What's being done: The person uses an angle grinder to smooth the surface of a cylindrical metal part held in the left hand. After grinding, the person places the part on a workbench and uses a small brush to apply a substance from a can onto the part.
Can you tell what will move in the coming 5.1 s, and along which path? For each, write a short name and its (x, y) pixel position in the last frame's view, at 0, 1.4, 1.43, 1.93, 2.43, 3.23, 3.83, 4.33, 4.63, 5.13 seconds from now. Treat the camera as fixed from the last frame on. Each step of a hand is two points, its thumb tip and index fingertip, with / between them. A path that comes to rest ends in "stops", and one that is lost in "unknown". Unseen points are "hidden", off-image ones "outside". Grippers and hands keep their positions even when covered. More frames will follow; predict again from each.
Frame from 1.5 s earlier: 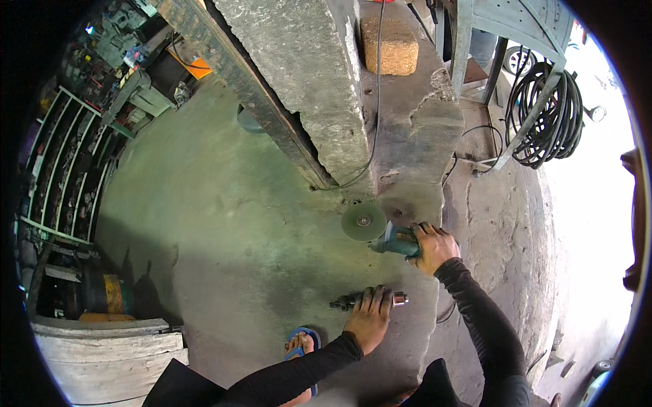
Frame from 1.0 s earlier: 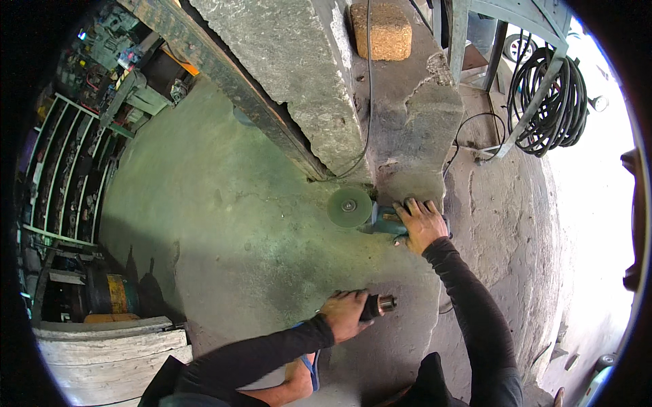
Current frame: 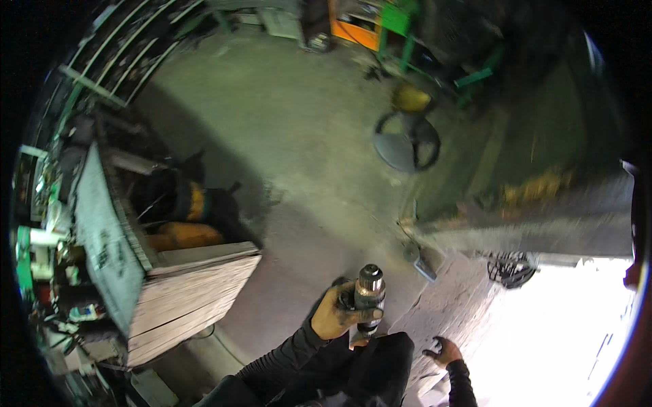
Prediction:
cylindrical metal motor armature: (369, 297) (42, 138) (42, 139) (47, 137) stops
steel vise handle: hidden (93, 110) (93, 110) (93, 110) (112, 112) (69, 110) (112, 125) (73, 109) (100, 111) (131, 121)
left hand: (375, 316)/(376, 288) (47, 131)/(44, 139) (46, 132)/(43, 140) (54, 129)/(49, 142) (56, 127)/(50, 142) (55, 127)/(50, 139) (56, 127)/(51, 140) (58, 126)/(50, 142) (59, 128)/(52, 144) (58, 128)/(50, 149)
right hand: (421, 352)/(434, 336) (185, 88)/(192, 84) (181, 90)/(188, 85) (143, 110)/(148, 107) (144, 129)/(152, 128) (98, 113)/(99, 127) (126, 134)/(131, 142) (82, 112)/(78, 117) (107, 103)/(109, 108) (130, 119)/(125, 121)

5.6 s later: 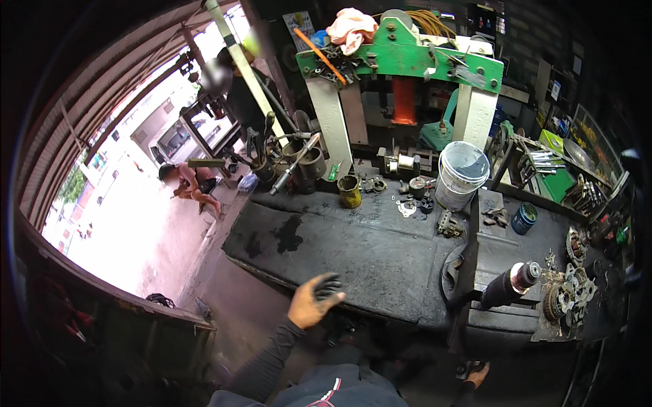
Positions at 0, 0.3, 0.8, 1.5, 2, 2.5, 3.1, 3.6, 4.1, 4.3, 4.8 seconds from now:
green lighter: (334, 171) (334, 171) hidden hidden hidden hidden (352, 185) (332, 181) (345, 165) (338, 150) (335, 143)
left hand: (344, 296)/(337, 276) (290, 264)/(285, 252) (250, 219)/(247, 221) (300, 156)/(290, 153) (314, 153)/(311, 154) (321, 157)/(320, 151) (290, 142)/(282, 142) (281, 137)/(280, 140) (288, 144)/(282, 141) (291, 144)/(284, 143) (297, 148)/(291, 147)
right hand: (476, 360)/(485, 360) (488, 367)/(491, 368) (349, 215)/(357, 218) (374, 185)/(377, 174) (364, 172)/(369, 167) (384, 183)/(392, 169) (340, 175)/(345, 173) (310, 177)/(312, 176) (326, 164)/(342, 158) (322, 152)/(331, 145) (321, 140)/(339, 140)

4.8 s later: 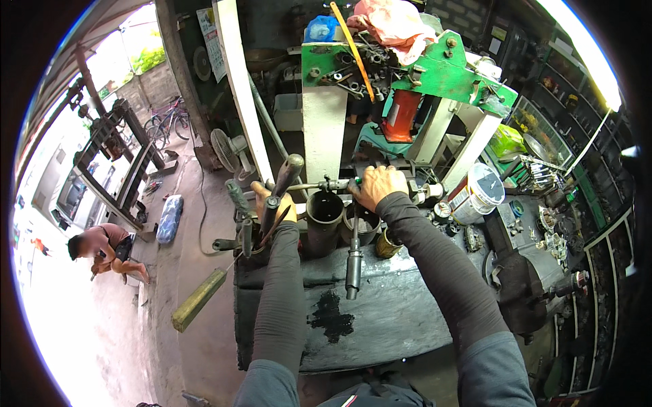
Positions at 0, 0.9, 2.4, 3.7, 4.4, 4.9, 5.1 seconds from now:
green lighter: (359, 182) (391, 276) (382, 267) stops
open yellow tin can: (387, 244) (387, 244) (387, 244) (455, 282) (464, 288) stops
small silvery metal piece: hidden hidden hidden hidden hidden (365, 216) (394, 280)
left hand: (276, 190)/(265, 190) (271, 184)/(262, 188) (281, 192)/(265, 194) (350, 352)/(343, 348) (339, 360)/(332, 356) (311, 375)/(305, 371) (350, 352)/(339, 343)
right hand: (349, 184)/(373, 180) (386, 279)/(393, 276) (387, 316)/(381, 321) (439, 299)/(455, 272) (366, 228)/(381, 223) (367, 223)/(373, 222) (388, 284)/(389, 280)

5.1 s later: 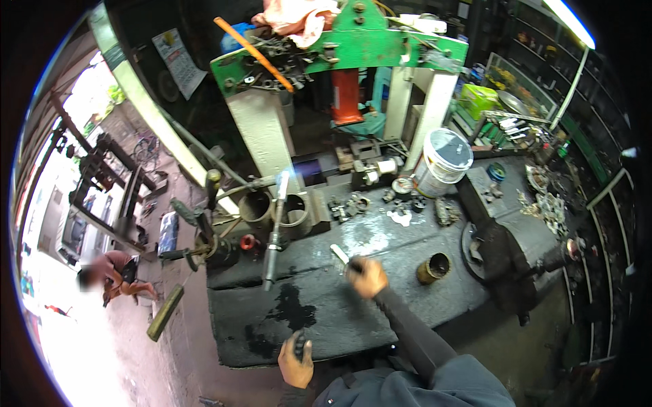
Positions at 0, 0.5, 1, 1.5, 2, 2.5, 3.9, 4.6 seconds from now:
orange hacksaw blade: (256, 53) (256, 53) (242, 42) outside (413, 312) (441, 339) (374, 330) (258, 385)
small silvery metal piece: (352, 267) (365, 216) (389, 98) outside (487, 200) (457, 335) outside outside
left hand: (310, 343)/(300, 334) (320, 334)/(316, 333) outside (265, 364)/(269, 364) (402, 338)/(403, 330) (458, 343)/(455, 336) outside outside
right hand: (345, 271)/(348, 267) (366, 178)/(368, 175) (242, 48)/(249, 41) outside (434, 276)/(430, 267) (456, 325)/(454, 318) (371, 350)/(367, 343) (270, 401)/(267, 396)

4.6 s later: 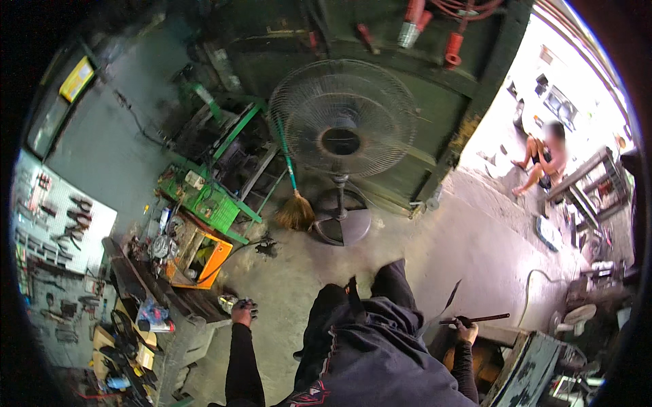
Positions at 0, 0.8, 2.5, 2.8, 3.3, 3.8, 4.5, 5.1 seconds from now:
orange hacksaw blade: (475, 319) (465, 243) outside outside outside hidden hidden hidden
small silvery metal piece: (248, 304) (308, 364) hidden (419, 347) (429, 368) outside hidden outside
left hand: (249, 300)/(251, 301) (300, 357)/(303, 357) (409, 341)/(404, 336) (424, 348)/(423, 347) (431, 370)/(429, 369) outside unknown
right hand: (458, 320)/(463, 320) (448, 256)/(450, 254) outside stops

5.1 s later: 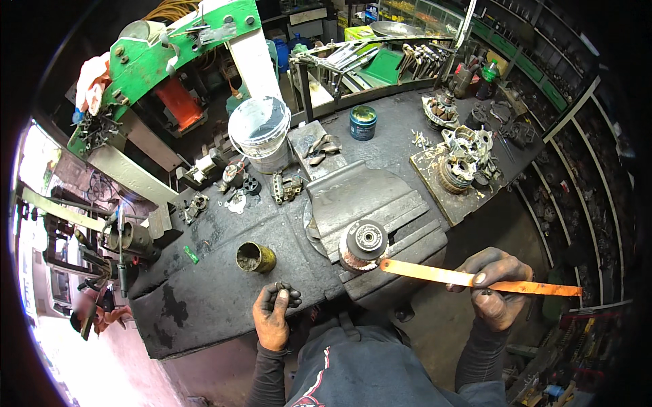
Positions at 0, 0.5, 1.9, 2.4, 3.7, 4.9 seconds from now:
orange hacksaw blade: (483, 282) (491, 273) (486, 295) (489, 258) (486, 194) (329, 341)
small silvery metal piece: (282, 286) (284, 294) (286, 281) (284, 288) (312, 339) (240, 303)
left hand: (284, 290)/(288, 289) (286, 298)/(290, 295) (288, 286)/(292, 283) (287, 291)/(288, 286) (315, 341)/(315, 335) (243, 307)/(245, 303)
right hand: (475, 300)/(476, 277) (471, 291)/(476, 272) (470, 312)/(477, 291) (474, 274)/(476, 255) (474, 220)/(469, 202) (304, 336)/(293, 328)

